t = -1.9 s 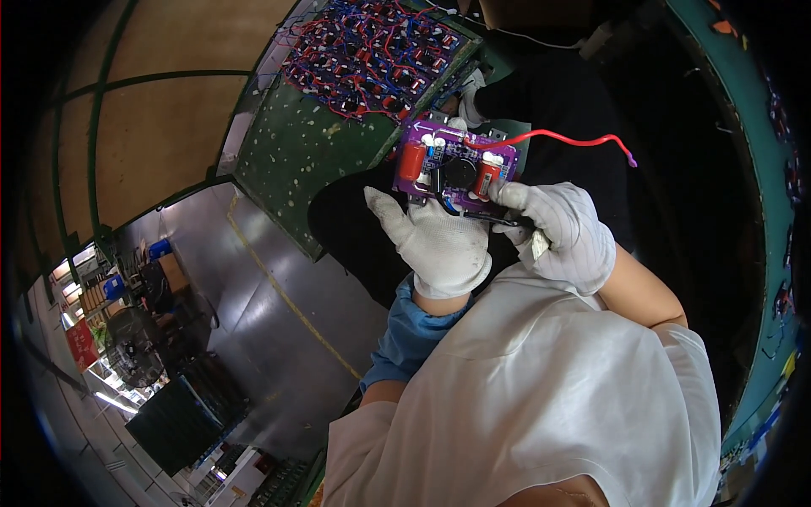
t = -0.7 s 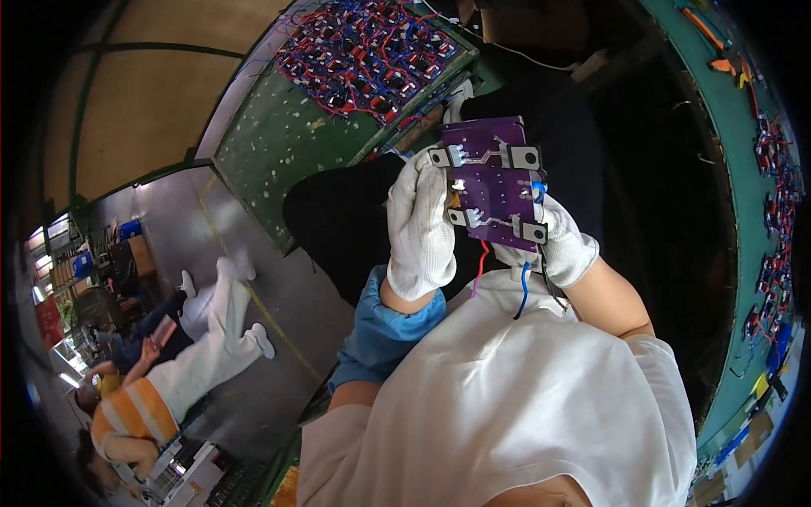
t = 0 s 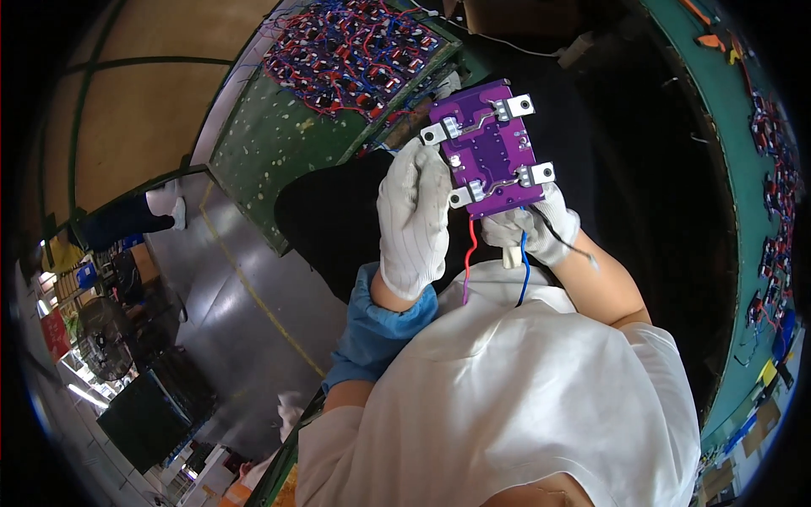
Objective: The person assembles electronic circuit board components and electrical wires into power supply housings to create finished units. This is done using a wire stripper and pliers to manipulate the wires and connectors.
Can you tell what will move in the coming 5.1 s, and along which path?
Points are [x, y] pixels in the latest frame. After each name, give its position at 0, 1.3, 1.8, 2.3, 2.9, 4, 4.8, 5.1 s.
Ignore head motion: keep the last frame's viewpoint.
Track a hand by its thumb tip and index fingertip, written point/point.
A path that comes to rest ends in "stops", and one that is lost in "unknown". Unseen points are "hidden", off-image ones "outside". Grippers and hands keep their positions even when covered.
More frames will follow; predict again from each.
purple circuit board with wires: [487, 150] [460, 149] [459, 136] [453, 137] [403, 135] [350, 124] stops
blade with white taped handle: [511, 253] [499, 241] [498, 232] [482, 230] [444, 200] [363, 129] [541, 70] [656, 64]
left hand: [435, 156]/[450, 159] [413, 169]/[407, 137] [413, 167]/[415, 134] [402, 169]/[408, 131] [330, 146]/[336, 131] [288, 131]/[291, 131] [280, 139]/[286, 139] [295, 131]/[301, 141]
right hand: [519, 173]/[489, 198] [500, 165]/[463, 173] [497, 158]/[489, 193] [485, 145]/[434, 152] [435, 139]/[410, 152] [358, 137]/[371, 124] [360, 131]/[367, 116] [655, 59]/[662, 59]

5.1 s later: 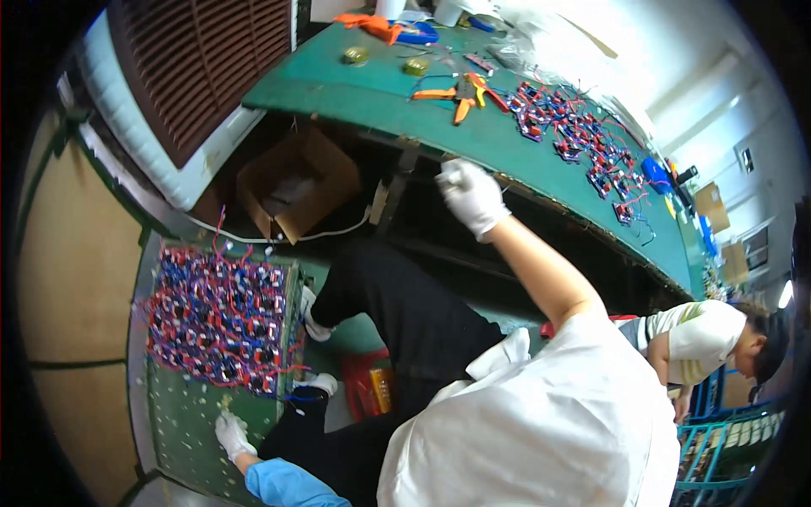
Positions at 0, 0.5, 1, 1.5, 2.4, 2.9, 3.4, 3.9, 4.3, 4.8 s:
purple circuit board with wires: [532, 128] [530, 123] [499, 189] [393, 435] [385, 424] [388, 367] [397, 404] [396, 394] [397, 389] [402, 390]
blade with white taped handle: [447, 179] [478, 195] [514, 215] [426, 392] [463, 360] [433, 384] [422, 355] [418, 355] [443, 397] [442, 397]
left hand: [223, 408]/[232, 414] [280, 398]/[276, 391] [363, 347]/[353, 325] [321, 453]/[330, 362] [302, 436]/[339, 359] [351, 420]/[319, 379] [347, 406]/[330, 374] [359, 394]/[327, 373] [369, 392]/[332, 375] [380, 391]/[334, 377]
right hand: [445, 177]/[448, 171] [526, 124]/[534, 132] [486, 212]/[503, 203] [412, 413]/[410, 386] [427, 376]/[414, 359] [424, 329]/[384, 358] [431, 366]/[381, 376] [428, 360]/[386, 377] [405, 345]/[396, 381] [399, 344]/[378, 382]

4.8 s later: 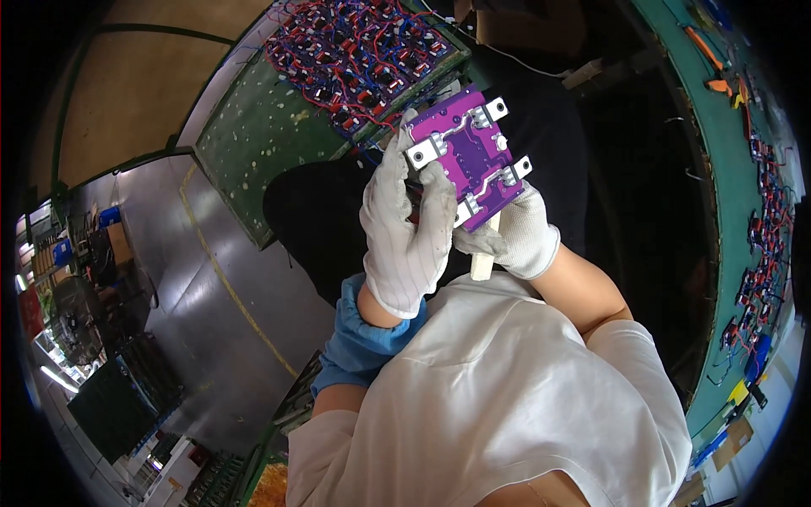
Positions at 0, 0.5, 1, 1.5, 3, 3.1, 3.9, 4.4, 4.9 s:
purple circuit board with wires: [466, 160] [469, 161] [443, 154] [419, 153] [232, 109] [238, 103] [264, 54] stops
blade with white taped handle: [484, 253] [485, 254] [475, 244] [450, 242] [411, 97] [414, 95] [405, 87] [423, 70] [557, 97]
left hand: [439, 176]/[408, 121] [447, 184]/[407, 122] [391, 162]/[383, 125] [367, 149]/[399, 124] [240, 107]/[235, 119] [243, 103]/[236, 116] [260, 55]/[259, 54] [266, 111]/[243, 114] [241, 144]/[238, 145]
right hand: [501, 163]/[445, 176] [497, 162]/[442, 156] [481, 164]/[444, 199] [465, 161]/[432, 208] [413, 71]/[396, 99] [413, 72]/[399, 100] [403, 66]/[408, 96] [410, 63]/[407, 82] [729, 176]/[728, 173]

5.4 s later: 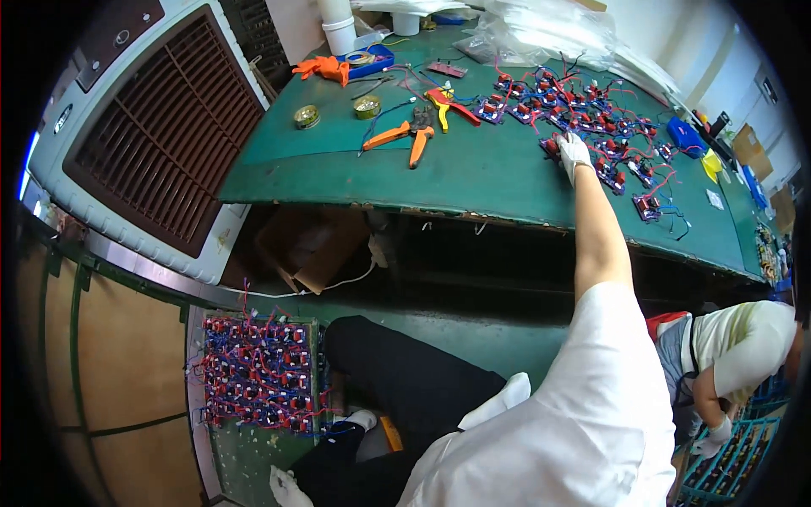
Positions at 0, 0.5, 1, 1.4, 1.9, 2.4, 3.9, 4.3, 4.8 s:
purple circuit board with wires: [555, 147] [498, 205] [536, 248] [451, 338] [356, 469] [349, 472] [349, 470] [345, 472] [351, 466]
purple circuit board with wires: [561, 119] [518, 159] [527, 179] stops
blade with white taped handle: [439, 255] [517, 185] [554, 218] [529, 282] [444, 441] [411, 422] [407, 471] stops
left hand: [277, 472]/[273, 467] [353, 414]/[344, 396] [392, 421]/[390, 404] [389, 408]/[404, 378] [319, 455]/[357, 405] [318, 456]/[345, 416] [351, 471]/[326, 450] [351, 476]/[326, 451] [347, 471]/[320, 447]
right hand: [556, 136]/[560, 134] [512, 189]/[504, 180] [556, 221]/[546, 212] [504, 300]/[495, 303] [430, 443]/[409, 454] [387, 430]/[361, 393] [361, 415]/[339, 443] [356, 420]/[337, 442] [357, 423]/[338, 441]

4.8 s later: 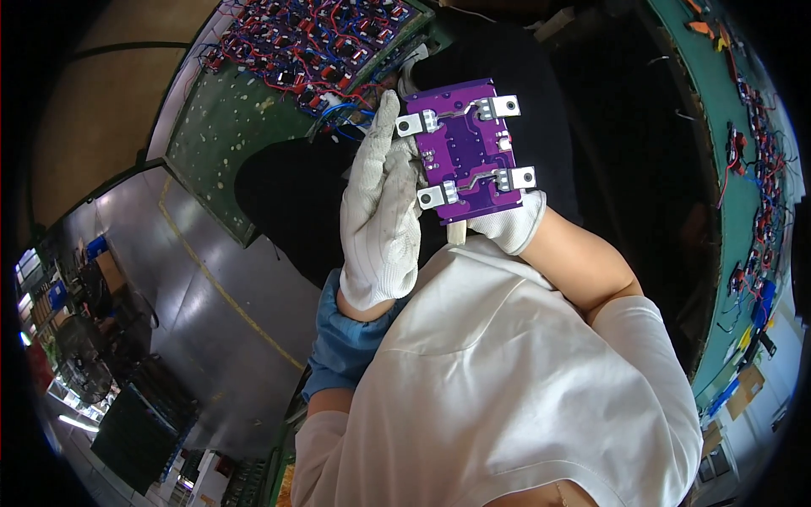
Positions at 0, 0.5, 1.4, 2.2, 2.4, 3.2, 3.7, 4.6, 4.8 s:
purple circuit board with wires: [465, 151] [468, 152] [472, 153] [404, 133] [361, 118] [223, 101] [242, 70] [238, 63] [238, 63]
blade with white taped handle: [457, 231] [459, 228] [462, 227] [400, 205] [372, 189] [216, 88] hidden hidden hidden
left hand: [402, 162]/[386, 100] [417, 169]/[399, 105] [420, 169]/[406, 104] [338, 159]/[322, 106] [286, 147]/[275, 105] [291, 115]/[305, 107] [310, 119]/[312, 108] [316, 95]/[329, 89] [318, 102]/[326, 101]
right hand: [452, 116]/[406, 117] [463, 123]/[421, 122] [474, 116]/[422, 112] [405, 98]/[360, 118] [375, 95]/[343, 113] [216, 92]/[212, 96] [236, 60]/[234, 57] [674, 71]/[678, 67] [733, 147]/[754, 169]

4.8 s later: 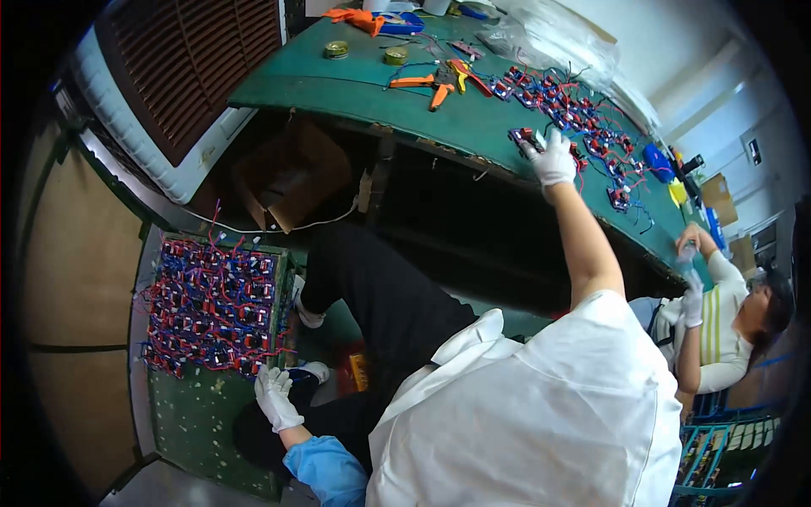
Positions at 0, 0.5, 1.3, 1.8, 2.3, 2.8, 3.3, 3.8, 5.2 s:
purple circuit board with wires: [527, 142] [489, 138] [353, 357] [347, 371] [353, 375] [353, 359] [346, 364] [343, 361] [333, 354]
blade with white taped handle: hidden [498, 137] [420, 397] [419, 409] [415, 408] [418, 396] [415, 400] [410, 398] [393, 383]
left hand: [260, 369]/[263, 364] [279, 371]/[278, 364] [320, 390]/[298, 367] [312, 398]/[283, 371] [306, 401]/[284, 371] [341, 394]/[297, 363] [327, 390]/[295, 368] [318, 385]/[291, 361] [327, 395]/[273, 382]
right hand: [525, 144]/[550, 133] [495, 150]/[510, 138] [363, 342]/[335, 375] [364, 355]/[345, 384] [382, 379]/[351, 386] [356, 332]/[330, 377] [351, 335]/[332, 380] [352, 334]/[340, 383] [340, 325]/[322, 351]

